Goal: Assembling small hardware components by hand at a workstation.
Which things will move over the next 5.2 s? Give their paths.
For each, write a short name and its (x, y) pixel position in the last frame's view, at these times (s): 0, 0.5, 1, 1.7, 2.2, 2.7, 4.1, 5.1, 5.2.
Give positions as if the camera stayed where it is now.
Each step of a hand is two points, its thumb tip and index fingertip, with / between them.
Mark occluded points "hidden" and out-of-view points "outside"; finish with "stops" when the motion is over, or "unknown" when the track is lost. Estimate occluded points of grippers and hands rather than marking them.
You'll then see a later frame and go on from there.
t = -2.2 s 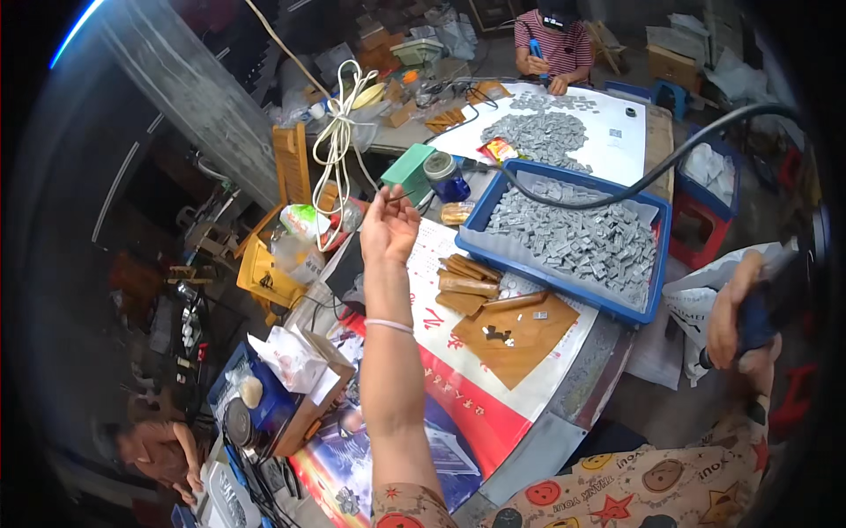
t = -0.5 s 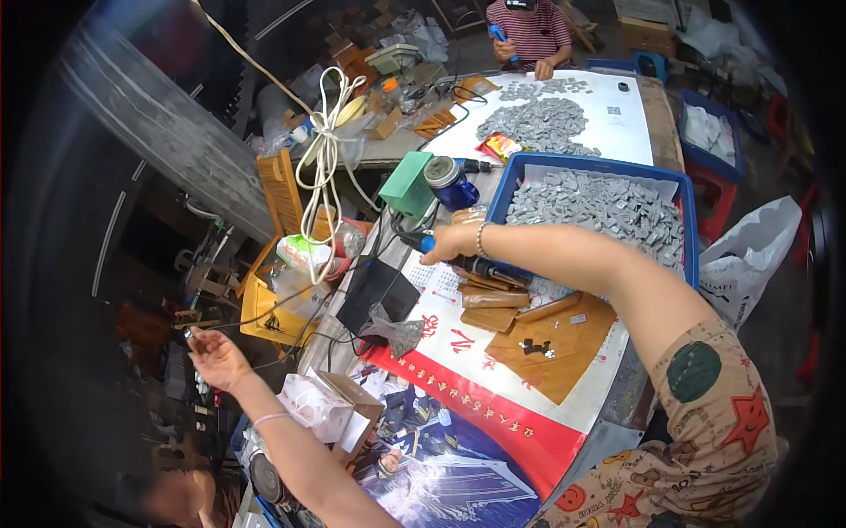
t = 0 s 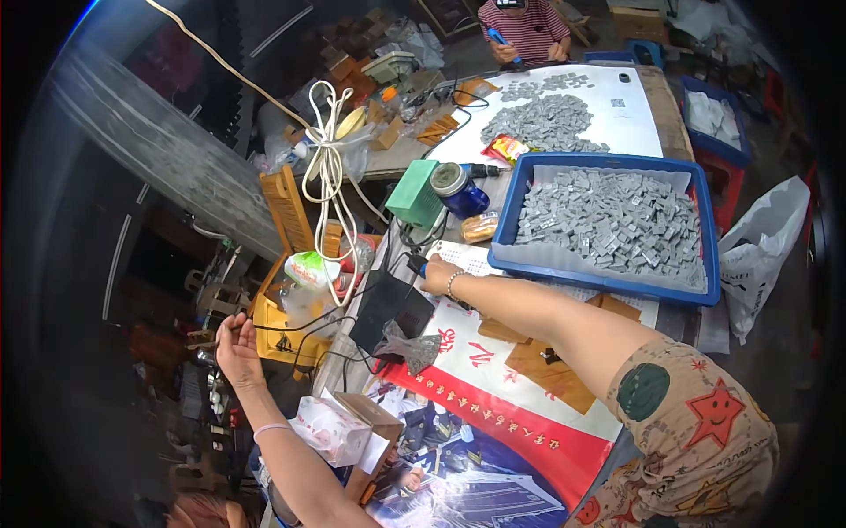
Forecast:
thin black power cable: (280, 329) (297, 331) (297, 321) (314, 328) (346, 349) hidden (372, 413) stops
left hand: (222, 327)/(231, 317) (244, 322)/(251, 314) (246, 314)/(253, 305) (261, 313)/(273, 308) (306, 338)/(318, 344) (390, 351)/(377, 332) (536, 334)/(525, 325) outside outside
right hand: (418, 290)/(436, 265) (424, 287)/(430, 264) (417, 277)/(422, 259) (434, 273)/(436, 265) (477, 322)/(470, 300) (481, 318)/(482, 307) unknown

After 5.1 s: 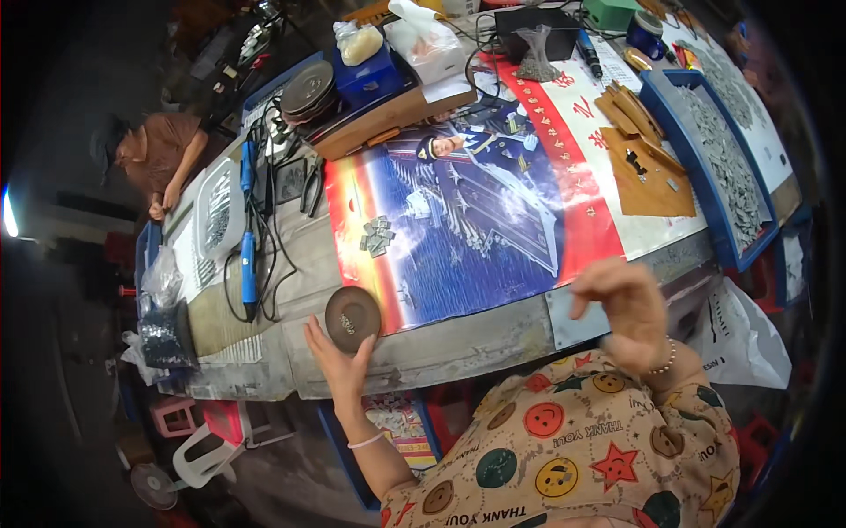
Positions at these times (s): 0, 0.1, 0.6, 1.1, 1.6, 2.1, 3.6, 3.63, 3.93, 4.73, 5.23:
round brown dish of screws: (353, 318) (348, 317) (337, 305) (335, 302) (329, 291) (320, 262) (327, 262) stops
brown wrapping paper sheet: (648, 176) (648, 176) (648, 176) (648, 176) (648, 176) (648, 176) (648, 176) (648, 176) (650, 180) (625, 200) (619, 197)
left hand: (370, 339)/(313, 316) (377, 339)/(318, 315) (382, 324)/(320, 306) (373, 315)/(315, 309) (354, 297)/(297, 297) (339, 268)/(287, 272) (429, 261)/(423, 240) (438, 267)/(433, 245) (490, 289)/(484, 258) (590, 269)/(590, 234) (589, 273)/(587, 237)
right hand: (598, 348)/(596, 292) (544, 338)/(533, 295) (465, 281)/(454, 264) (495, 302)/(482, 286) (533, 317)/(521, 302) (578, 277)/(574, 261) (618, 248)/(618, 232) (625, 240)/(625, 225) (629, 222)/(635, 202) (627, 222)/(628, 208) (641, 172)/(638, 165)

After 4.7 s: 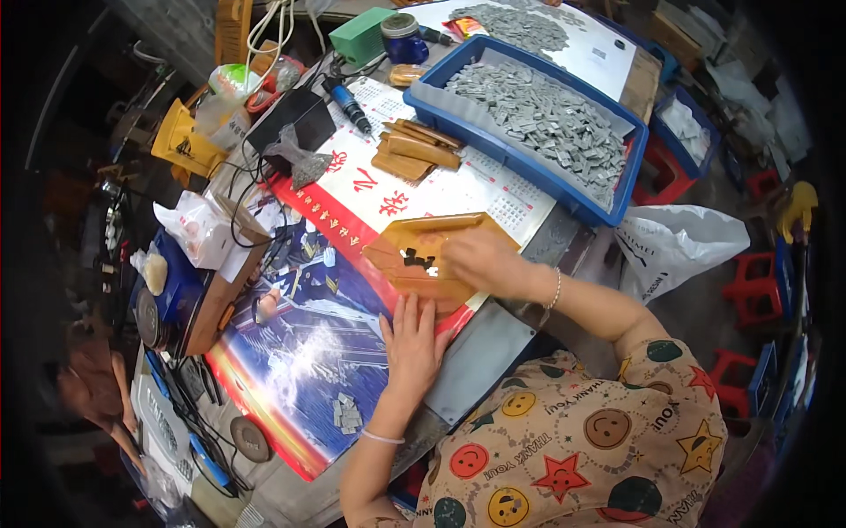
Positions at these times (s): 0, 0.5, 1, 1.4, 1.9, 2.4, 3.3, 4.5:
brown wrapping paper sheet: (434, 261) (434, 253) (434, 259) (434, 259) (434, 259) (434, 259) (449, 252) (444, 255)
left hand: (448, 332)/(429, 302) (452, 333)/(430, 304) (466, 330)/(446, 306) (445, 337)/(425, 313) (446, 341)/(428, 317) (438, 341)/(427, 322) (430, 197)/(435, 189) (430, 204)/(430, 197)
right hand: (456, 270)/(448, 259) (454, 198)/(447, 193) (463, 211)/(461, 201) (434, 222)/(438, 211) (438, 198)/(434, 191) (445, 191)/(440, 187) (458, 202)/(441, 193) (456, 188)/(443, 180)

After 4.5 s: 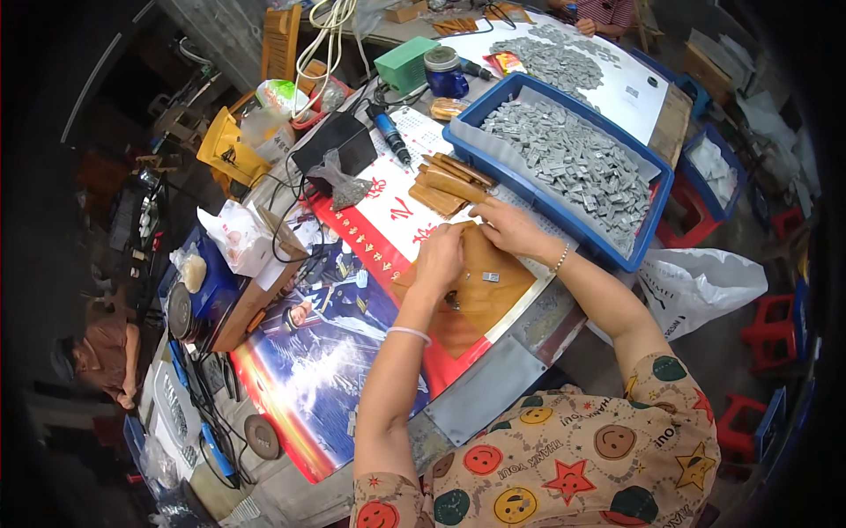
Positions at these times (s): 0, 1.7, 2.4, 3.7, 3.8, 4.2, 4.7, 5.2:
small grey metal plate: (490, 277) (460, 218) hidden hidden hidden hidden hidden (473, 245)
left hand: (460, 238)/(461, 231) (454, 238)/(451, 213) outside (489, 288)/(476, 261) (489, 287)/(476, 261) (487, 285)/(477, 263) (489, 290)/(481, 267) (456, 242)/(457, 226)
right hand: (486, 225)/(474, 216) (471, 226)/(462, 211) (499, 258)/(488, 250) (464, 226)/(460, 217) (465, 226)/(459, 217) (461, 224)/(452, 212) (485, 233)/(479, 224) (487, 249)/(484, 243)

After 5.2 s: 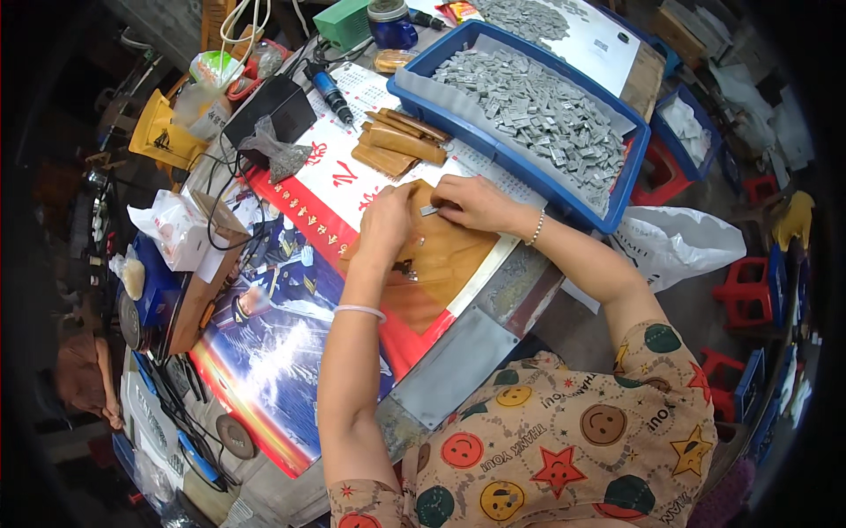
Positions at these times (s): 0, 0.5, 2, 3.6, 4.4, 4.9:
small grey metal plate: (428, 210) (408, 188) (409, 181) stops
left hand: (409, 207)/(410, 188) (396, 194)/(402, 187) (376, 209)/(378, 193) (442, 322)/(413, 288) stops
right hand: (445, 213)/(441, 206) (419, 189)/(421, 180) (431, 188)/(422, 172) (442, 277)/(419, 264) (440, 277)/(427, 258) (440, 281)/(424, 252)

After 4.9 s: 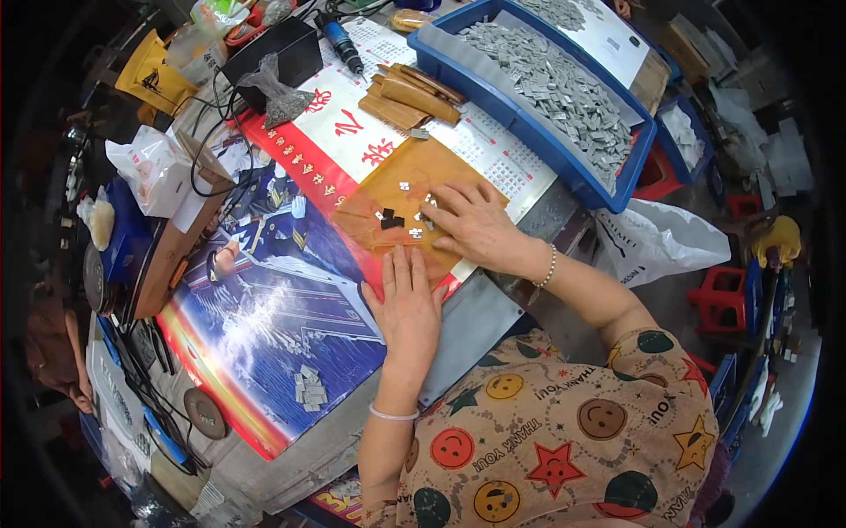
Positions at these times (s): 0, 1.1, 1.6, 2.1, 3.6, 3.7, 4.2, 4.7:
small grey metal hinge piece: hidden hidden hidden hidden (314, 371) (313, 368) (358, 400) (375, 399)
left hand: (441, 289)/(413, 251) (440, 289)/(412, 252) (441, 287)/(413, 251) (440, 287)/(413, 251) (325, 373)/(304, 363) (319, 372)/(303, 362) (345, 407)/(336, 391) (362, 404)/(354, 389)
right hand: (442, 244)/(428, 211) (451, 263)/(433, 230) (444, 252)/(427, 219) (449, 264)/(434, 229) (404, 351)/(389, 342) (404, 355)/(392, 346) (375, 394)/(363, 384) (387, 396)/(375, 392)

